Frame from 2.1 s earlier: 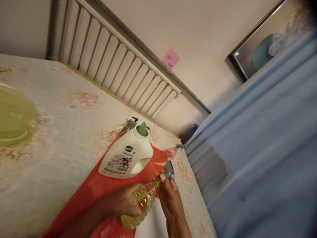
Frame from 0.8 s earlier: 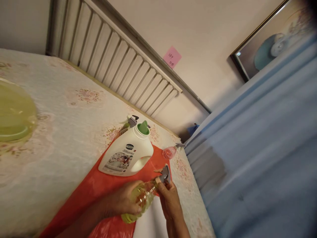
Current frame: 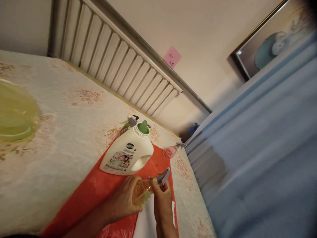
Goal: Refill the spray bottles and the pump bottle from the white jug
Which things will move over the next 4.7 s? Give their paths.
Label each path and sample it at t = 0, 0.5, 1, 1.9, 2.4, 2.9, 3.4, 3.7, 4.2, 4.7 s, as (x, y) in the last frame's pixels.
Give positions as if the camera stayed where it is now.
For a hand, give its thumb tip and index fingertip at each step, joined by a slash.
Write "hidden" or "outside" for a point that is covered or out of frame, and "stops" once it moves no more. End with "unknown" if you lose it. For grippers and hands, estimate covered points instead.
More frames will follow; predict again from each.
yellow spray bottle: (142, 192) (135, 205) (132, 209) (137, 221) (134, 222) (134, 220) (136, 223) stops
grey and peach spray head: (163, 177) (159, 189) (152, 190) (150, 188) stops
left hand: (138, 205)/(143, 182) (134, 217)/(138, 189) (138, 215)/(136, 186) (144, 211)/(145, 195) (143, 209)/(146, 190) (140, 205)/(141, 194) (146, 207)/(148, 191) (147, 210)/(146, 190) (146, 209)/(144, 192) (144, 209)/(145, 193)
right hand: (153, 179)/(156, 174) (147, 203)/(149, 192) (146, 205)/(143, 199) (142, 200)/(147, 198) (141, 201)/(147, 196) (141, 201)/(147, 197) (140, 202)/(146, 198) (148, 204)/(147, 198) (143, 203)/(146, 195) (140, 202)/(144, 192)

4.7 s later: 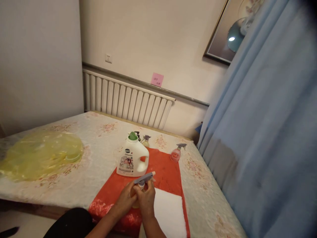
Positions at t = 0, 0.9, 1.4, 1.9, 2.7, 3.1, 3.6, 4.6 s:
left hand: (140, 191)/(142, 182) (140, 190)/(141, 181) (139, 190)/(141, 182) (138, 190)/(140, 183) (137, 191)/(139, 183) (138, 191)/(139, 184) (138, 191)/(139, 183) (116, 189)/(120, 187)
right hand: (138, 187)/(141, 180) (140, 186)/(140, 181) (139, 187)/(139, 182) (139, 186)/(140, 182) (137, 188)/(140, 183) (139, 185)/(140, 182) (139, 186)/(137, 185) (137, 187)/(137, 188)

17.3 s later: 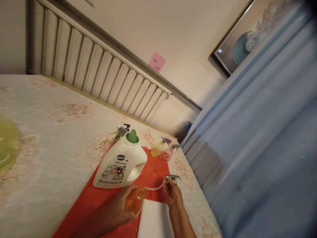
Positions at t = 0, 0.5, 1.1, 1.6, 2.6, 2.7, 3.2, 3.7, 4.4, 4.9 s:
amber spray bottle: (134, 201) (134, 199) (134, 200) (134, 200) (132, 200) (131, 199) (130, 197) (129, 198) stops
grey and white spray head with tube: (172, 178) (157, 169) (144, 181) stops
white jug with green spout: (120, 163) (120, 163) (120, 163) (117, 164) (153, 149) (160, 158) (188, 208) (184, 217) (182, 219) (181, 218)
left hand: (130, 212)/(138, 187) (129, 213)/(136, 186) (129, 214)/(138, 187) (131, 215)/(140, 190) (131, 212)/(140, 188) (130, 210)/(139, 186) (131, 206)/(140, 184) (126, 204)/(136, 183) (128, 203)/(138, 189) (129, 203)/(138, 190)
right hand: (167, 174)/(168, 177) (158, 166)/(159, 165) (141, 171)/(140, 162) (130, 169)/(130, 161) (167, 151)/(170, 150) (173, 157)/(176, 156) (192, 196)/(189, 184) (198, 211)/(185, 194) (191, 211)/(179, 195) (190, 208)/(178, 195)

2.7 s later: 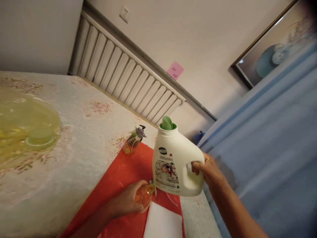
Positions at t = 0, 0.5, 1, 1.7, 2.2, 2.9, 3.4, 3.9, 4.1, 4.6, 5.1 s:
white jug with green spout: (176, 162) (200, 218) (196, 226) (193, 228) (194, 227) stops
left hand: (142, 206)/(151, 185) (144, 202)/(152, 184) (139, 200)/(149, 183) stops
right hand: (190, 163)/(192, 163) (206, 207)/(202, 194) (212, 223)/(197, 204) (205, 221)/(191, 204) (204, 218)/(191, 203) (203, 214)/(190, 198) stops

